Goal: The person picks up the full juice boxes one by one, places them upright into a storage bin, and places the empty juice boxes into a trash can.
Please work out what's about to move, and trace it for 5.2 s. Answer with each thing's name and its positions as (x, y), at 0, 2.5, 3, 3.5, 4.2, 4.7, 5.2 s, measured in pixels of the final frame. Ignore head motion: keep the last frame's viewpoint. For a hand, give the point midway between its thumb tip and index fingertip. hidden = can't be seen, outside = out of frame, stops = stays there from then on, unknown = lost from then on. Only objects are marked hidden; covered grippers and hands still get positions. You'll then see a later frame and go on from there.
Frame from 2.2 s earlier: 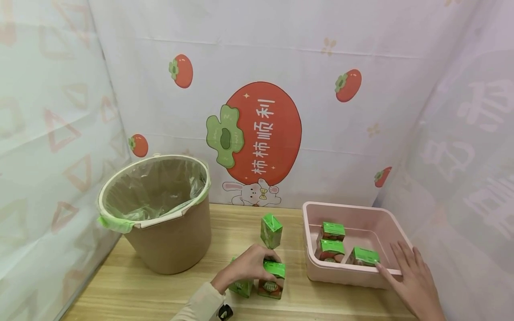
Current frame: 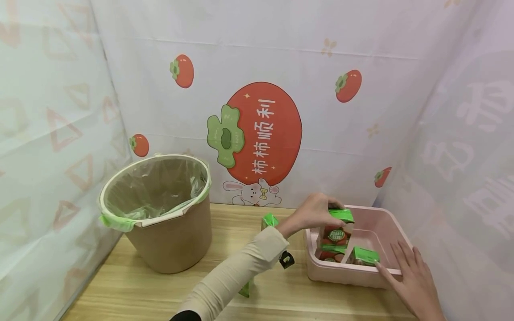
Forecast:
green and red juice box: (337, 227) hidden (365, 243) (359, 242) stops

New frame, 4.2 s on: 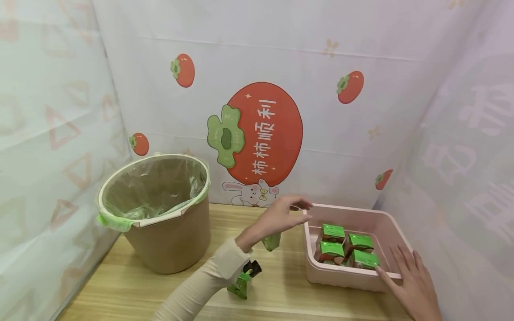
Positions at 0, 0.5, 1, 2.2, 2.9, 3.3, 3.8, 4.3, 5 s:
left hand: (313, 213) (267, 211) (209, 203) (138, 197) stops
right hand: (388, 257) (389, 257) (388, 257) (388, 256) (387, 256) (358, 250) (288, 255) (242, 269) (237, 272)

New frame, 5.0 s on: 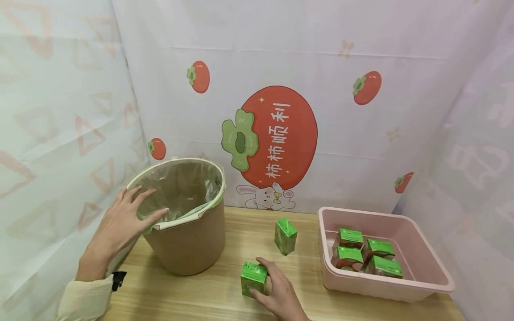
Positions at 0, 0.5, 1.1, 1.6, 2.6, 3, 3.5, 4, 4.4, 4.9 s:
green juice box with straw: (254, 281) (254, 279) (250, 253) (229, 217) (177, 187) hidden hidden hidden hidden hidden
right hand: (252, 276) (254, 273) (251, 243) (231, 206) (177, 168) (191, 170) (223, 185) (256, 200) (273, 212) (284, 224)

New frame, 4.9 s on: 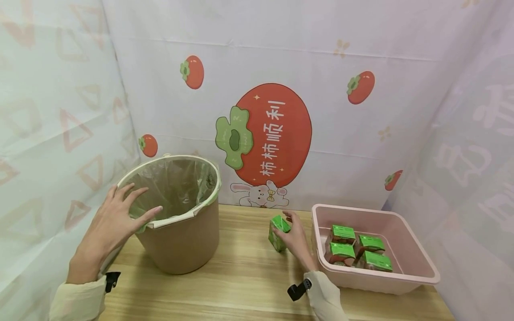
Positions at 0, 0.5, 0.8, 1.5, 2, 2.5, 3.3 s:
green juice box with straw: (279, 234) (279, 232) (279, 232) (258, 208) (235, 178) (206, 160) hidden
right hand: (278, 222) (280, 227) (280, 227) (264, 200) (242, 169) (208, 147) (190, 153)

